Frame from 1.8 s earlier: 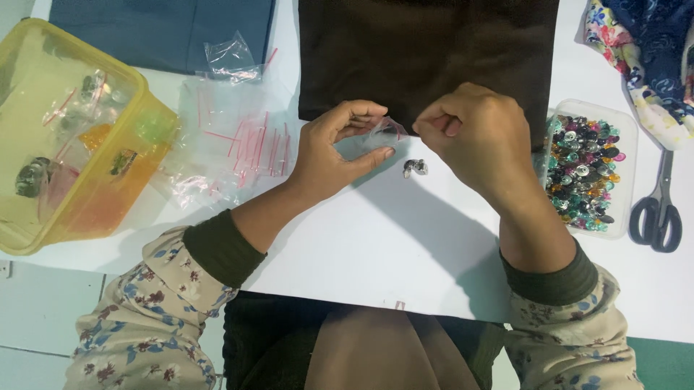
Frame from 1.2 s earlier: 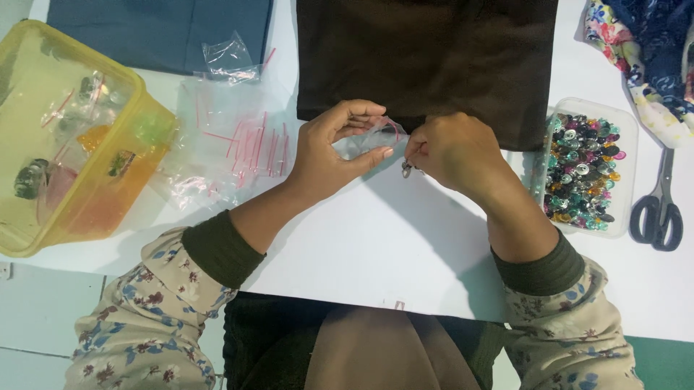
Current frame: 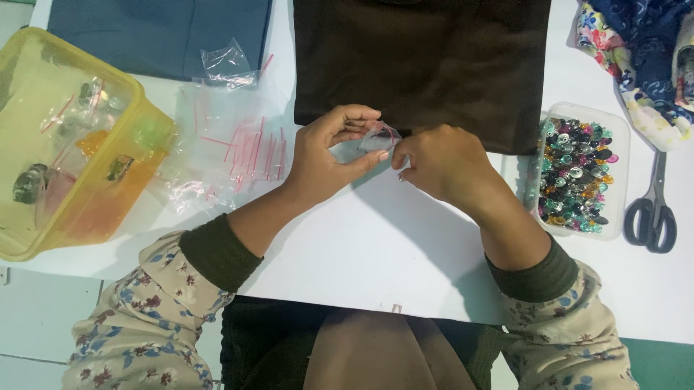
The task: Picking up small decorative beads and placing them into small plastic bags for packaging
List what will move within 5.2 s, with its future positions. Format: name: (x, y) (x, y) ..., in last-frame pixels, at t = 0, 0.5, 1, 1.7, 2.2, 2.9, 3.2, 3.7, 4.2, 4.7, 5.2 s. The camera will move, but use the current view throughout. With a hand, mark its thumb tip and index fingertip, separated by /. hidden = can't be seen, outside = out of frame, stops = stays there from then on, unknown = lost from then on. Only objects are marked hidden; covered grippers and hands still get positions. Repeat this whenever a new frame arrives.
small clear zip bag: (375, 141) (377, 140) (374, 141) (377, 142) (375, 140) (377, 140) (378, 140) (378, 142) (372, 142) (377, 142) (351, 139)
small silvery bead: (401, 175) (414, 135) (387, 137) hidden hidden hidden hidden hidden hidden hidden hidden
small silvery bead: (415, 167) (415, 167) (415, 167) (414, 166) (389, 132) hidden hidden hidden hidden hidden hidden
small silvery bead: (418, 174) (418, 174) (418, 174) (418, 174) (418, 174) (416, 175) (409, 163) (389, 133) hidden hidden hidden
left hand: (386, 152)/(377, 115) (388, 152)/(378, 116) (389, 153)/(378, 116) (386, 152)/(376, 115) (387, 150)/(376, 115) (386, 148)/(376, 115) (386, 148)/(376, 116) (388, 151)/(377, 115) (388, 162)/(386, 114) (376, 144)/(383, 123) (339, 120)/(348, 130)
right hand: (405, 174)/(403, 168) (426, 138)/(424, 134) (400, 142)/(395, 136) (421, 157)/(420, 161) (400, 137)/(399, 127) (421, 175)/(418, 163) (422, 165)/(416, 164) (401, 135)/(390, 125) (383, 144)/(384, 138) (387, 131)/(386, 116) (357, 115)/(363, 121)

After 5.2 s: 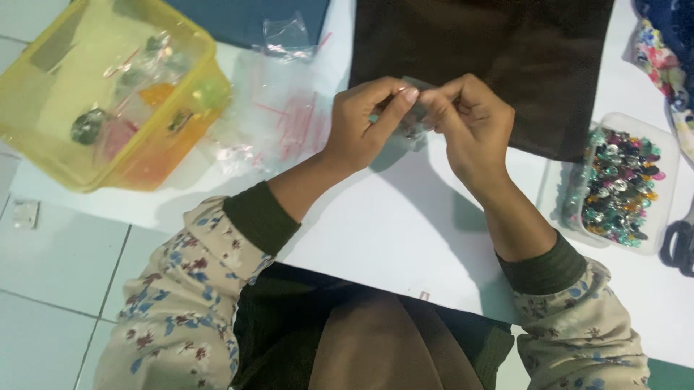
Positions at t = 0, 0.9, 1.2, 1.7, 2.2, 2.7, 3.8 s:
small clear zip bag: (415, 114) (164, 85) (60, 96) (66, 123) hidden hidden hidden
left hand: (413, 91)/(417, 104) (163, 122)/(121, 94) (23, 80)/(39, 95) (1, 119)/(29, 134) (59, 127)/(67, 134) (159, 91)/(173, 88) (590, 158)/(596, 174)
right hand: (424, 92)/(428, 99) (166, 77)/(171, 66) (105, 88)/(74, 98) (113, 127)/(100, 108) (127, 123)/(118, 125) (235, 104)/(206, 115) (652, 185)/(637, 170)

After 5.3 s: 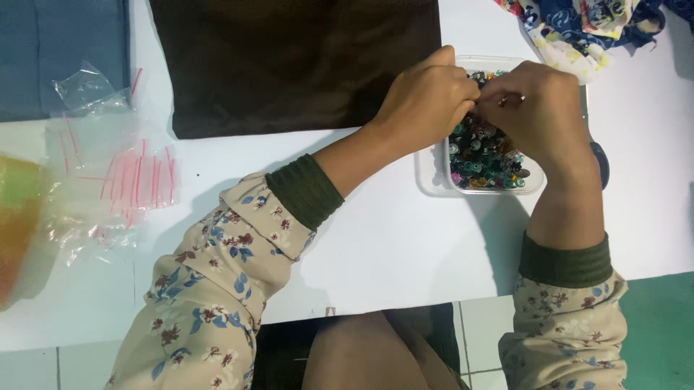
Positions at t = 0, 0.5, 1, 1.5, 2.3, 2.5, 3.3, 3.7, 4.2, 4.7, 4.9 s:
dark olive oval bead: hidden (390, 109) (330, 132) stops
dark olive oval bead: hidden hidden hidden hidden hidden hidden hidden hidden (337, 124) (308, 144) (310, 143)
dark olive oval bead: hidden hidden hidden hidden hidden hidden hidden hidden (351, 133) (328, 136) (327, 137)
left hand: (469, 99)/(461, 108) (355, 117)/(370, 108) (305, 145)/(312, 139) (302, 140)/(305, 128) (449, 108)/(450, 107) (442, 102)/(445, 110) (438, 112)/(448, 115) (463, 82)/(454, 90) (336, 120)/(330, 128) (299, 147)/(298, 141) (301, 145)/(300, 140)
right hand: (485, 104)/(477, 97) (394, 109)/(395, 120) (332, 132)/(334, 131) (331, 136)/(329, 131) (494, 87)/(487, 77) (482, 74)/(475, 65) (472, 81)/(479, 76) (490, 74)/(491, 73) (341, 146)/(353, 135) (327, 140)/(326, 128) (325, 143)/(323, 129)

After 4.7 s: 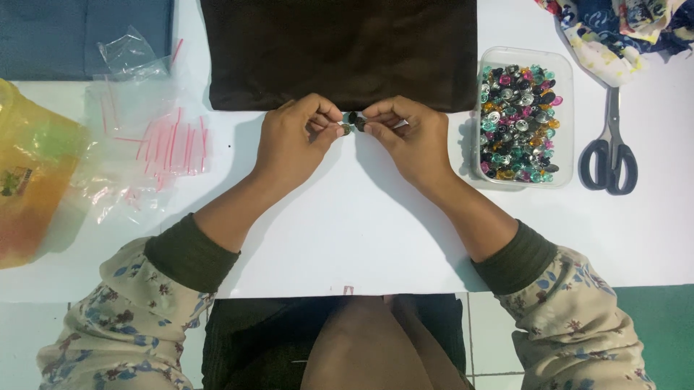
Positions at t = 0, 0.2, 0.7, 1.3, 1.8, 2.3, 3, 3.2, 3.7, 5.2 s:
left hand: (338, 129)/(339, 122) (341, 127)/(342, 121) (360, 121)/(362, 110) (506, 97)/(514, 100) (486, 92)/(502, 97) (490, 79)/(493, 82) (503, 94)/(508, 91) (534, 80)/(525, 80) (520, 84)/(511, 91) (357, 130)/(358, 132)
right hand: (365, 124)/(366, 112) (364, 127)/(364, 112) (375, 124)/(376, 111) (556, 81)/(545, 68) (557, 90)/(527, 80) (522, 109)/(516, 97) (548, 85)/(548, 81) (544, 72)/(544, 75) (519, 103)/(529, 94) (378, 126)/(378, 123)

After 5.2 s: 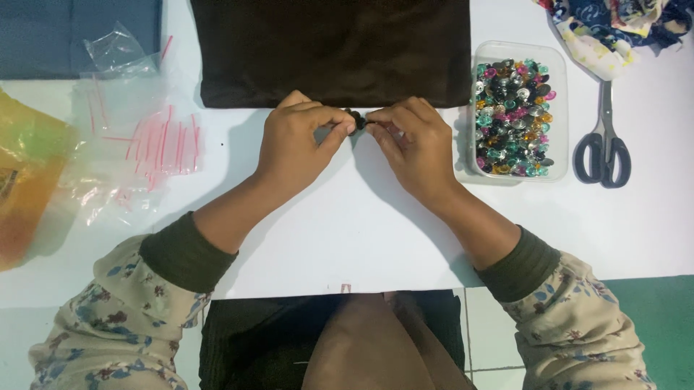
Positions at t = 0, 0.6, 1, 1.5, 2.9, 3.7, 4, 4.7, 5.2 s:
left hand: (349, 124)/(349, 127) (336, 128)/(341, 117) (338, 127)/(339, 119) (368, 116)/(372, 103) (480, 86)/(487, 90) (483, 79)/(488, 86) (502, 83)/(497, 72) (501, 81)/(496, 80) (423, 97)/(422, 95)
right hand: (370, 121)/(369, 117) (364, 127)/(365, 124) (365, 127)/(368, 123) (400, 104)/(406, 97) (543, 93)/(531, 79) (518, 109)/(520, 98) (534, 93)/(544, 83) (533, 106)/(518, 98) (472, 79)/(468, 94)

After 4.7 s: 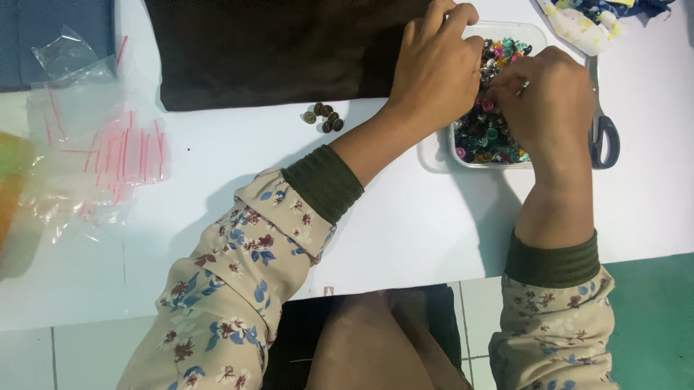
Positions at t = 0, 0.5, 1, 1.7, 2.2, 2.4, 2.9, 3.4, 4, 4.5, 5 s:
small clear zip bag: hidden hidden hidden hidden hidden hidden (86, 141) (54, 140) (62, 96) (222, 95) (203, 128)
dark olive oval bead: hidden (398, 88) (316, 146) (314, 139) (314, 139) (314, 139) (314, 139) (314, 139) (314, 139) (314, 139) hidden
dark olive oval bead: hidden (421, 81) (328, 132) (331, 137) (331, 137) (331, 137) (331, 137) (331, 137) (331, 137) (331, 137) hidden
left hand: (473, 66)/(468, 65) (386, 90)/(383, 88) (302, 155)/(301, 153) (282, 132)/(278, 122) (110, 146)/(104, 132) (43, 157)/(33, 103) (57, 145)/(67, 114) (48, 135)/(32, 114) (59, 82)/(46, 70) (213, 88)/(225, 76) (237, 107)/(194, 126)
right hand: (510, 91)/(494, 83) (433, 68)/(430, 85) (328, 131)/(326, 129) (330, 117)/(329, 110) (149, 195)/(146, 198) (125, 153)/(77, 162) (112, 127)/(83, 109) (80, 116)/(54, 113) (104, 139)/(102, 118) (241, 74)/(235, 50) (188, 133)/(196, 117)

